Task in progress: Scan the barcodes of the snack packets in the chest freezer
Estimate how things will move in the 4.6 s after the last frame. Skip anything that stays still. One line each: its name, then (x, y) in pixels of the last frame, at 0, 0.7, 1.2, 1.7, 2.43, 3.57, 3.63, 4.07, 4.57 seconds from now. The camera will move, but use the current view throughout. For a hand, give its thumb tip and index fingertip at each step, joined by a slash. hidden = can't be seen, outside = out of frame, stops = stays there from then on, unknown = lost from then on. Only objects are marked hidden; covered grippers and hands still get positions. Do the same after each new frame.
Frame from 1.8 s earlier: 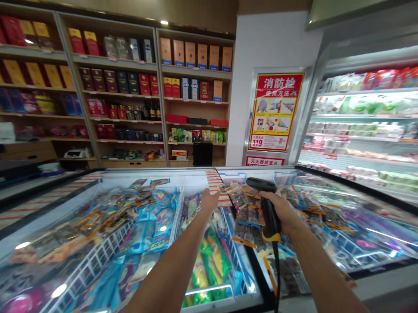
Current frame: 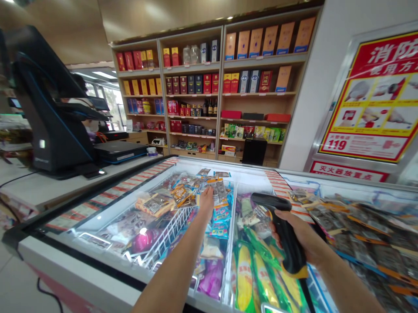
black and yellow barcode scanner: (285, 230) (281, 233) (291, 225) (288, 227) (277, 236) (274, 244) (276, 242) (328, 236) outside
orange-edged snack packet: (207, 190) (228, 211) (229, 210) (227, 208) hidden (213, 188) (213, 188) (228, 193) (280, 209)
left hand: (211, 187)/(216, 191) (233, 201)/(225, 210) (235, 215)/(240, 217) (235, 214)/(240, 213) unknown
right hand: (273, 212)/(273, 223) (269, 215)/(268, 223) (281, 208)/(278, 214) (278, 210)/(278, 219) (265, 217)/(266, 229) (261, 222)/(260, 232) (263, 220)/(262, 231) (310, 214)/(311, 225) (399, 230)/(402, 240)

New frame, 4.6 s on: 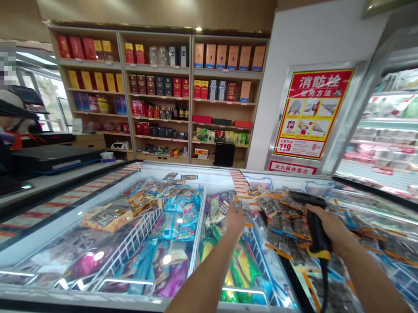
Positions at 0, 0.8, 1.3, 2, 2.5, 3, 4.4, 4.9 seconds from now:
black and yellow barcode scanner: (315, 223) (273, 215) (243, 212) (237, 218) (215, 220) (221, 220) (226, 222) (219, 231)
blue-edged snack packet: hidden (191, 196) (191, 207) (195, 211) (180, 192) hidden (190, 204) (179, 194)
left hand: (239, 211)/(236, 202) (199, 200)/(198, 190) (189, 204)/(192, 204) (196, 214)/(189, 204) (175, 191)/(179, 190) unknown
right hand: (303, 207)/(305, 213) (263, 203)/(266, 209) (235, 200)/(237, 206) (229, 206)/(230, 212) (208, 205)/(206, 214) (213, 206)/(212, 216) (218, 207)/(217, 215) (210, 214)/(209, 224)

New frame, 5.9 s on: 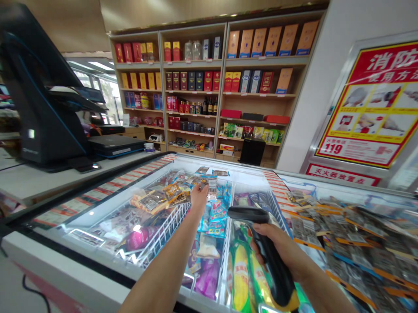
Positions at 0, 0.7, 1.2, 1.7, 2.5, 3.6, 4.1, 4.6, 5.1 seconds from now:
black and yellow barcode scanner: (266, 249) (267, 249) (266, 250) (263, 251) (257, 248) (264, 254) (262, 241) stops
right hand: (254, 225)/(252, 236) (253, 227)/(251, 238) (251, 228)/(251, 239) (248, 231)/(249, 240) (244, 225)/(242, 235) (249, 230)/(248, 239) (250, 230)/(253, 252) unknown

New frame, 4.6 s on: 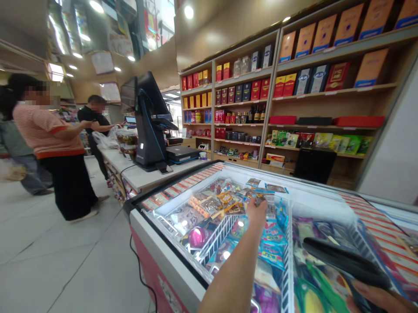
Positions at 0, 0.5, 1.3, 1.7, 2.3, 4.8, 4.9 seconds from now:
black and yellow barcode scanner: (367, 298) (365, 295) outside outside outside hidden outside
left hand: (265, 202)/(264, 200) (265, 202)/(264, 203) (266, 200)/(264, 201) (266, 200)/(264, 200) (268, 201)/(265, 201) (282, 217)/(283, 214) (285, 223)/(276, 210)

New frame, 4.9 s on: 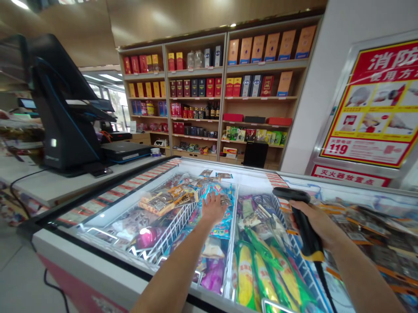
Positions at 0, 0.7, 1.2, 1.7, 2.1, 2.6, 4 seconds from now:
black and yellow barcode scanner: (301, 221) (271, 223) (271, 233) (275, 233) (279, 229) (278, 230) (265, 243)
blue-edged snack packet: (217, 200) (218, 200) (219, 200) (219, 212) (224, 214) (219, 203) (213, 189)
right hand: (287, 203)/(290, 210) (259, 206)/(261, 216) (258, 216)/(261, 228) (263, 215)/(265, 224) (268, 211)/(269, 222) (268, 213)/(269, 223) (254, 223)/(254, 237)

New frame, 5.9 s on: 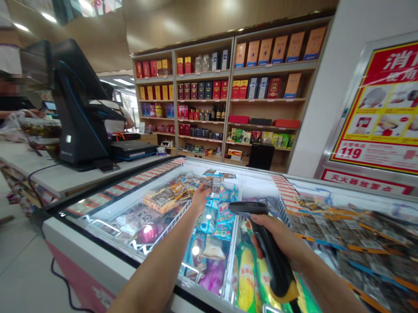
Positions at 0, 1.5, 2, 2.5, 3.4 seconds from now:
black and yellow barcode scanner: (265, 242) (274, 248) (274, 247) (272, 252) (273, 253)
right hand: (252, 215)/(250, 228) (258, 221)/(259, 236) (257, 223)/(260, 236) (255, 227)/(259, 245) (256, 227)/(259, 246)

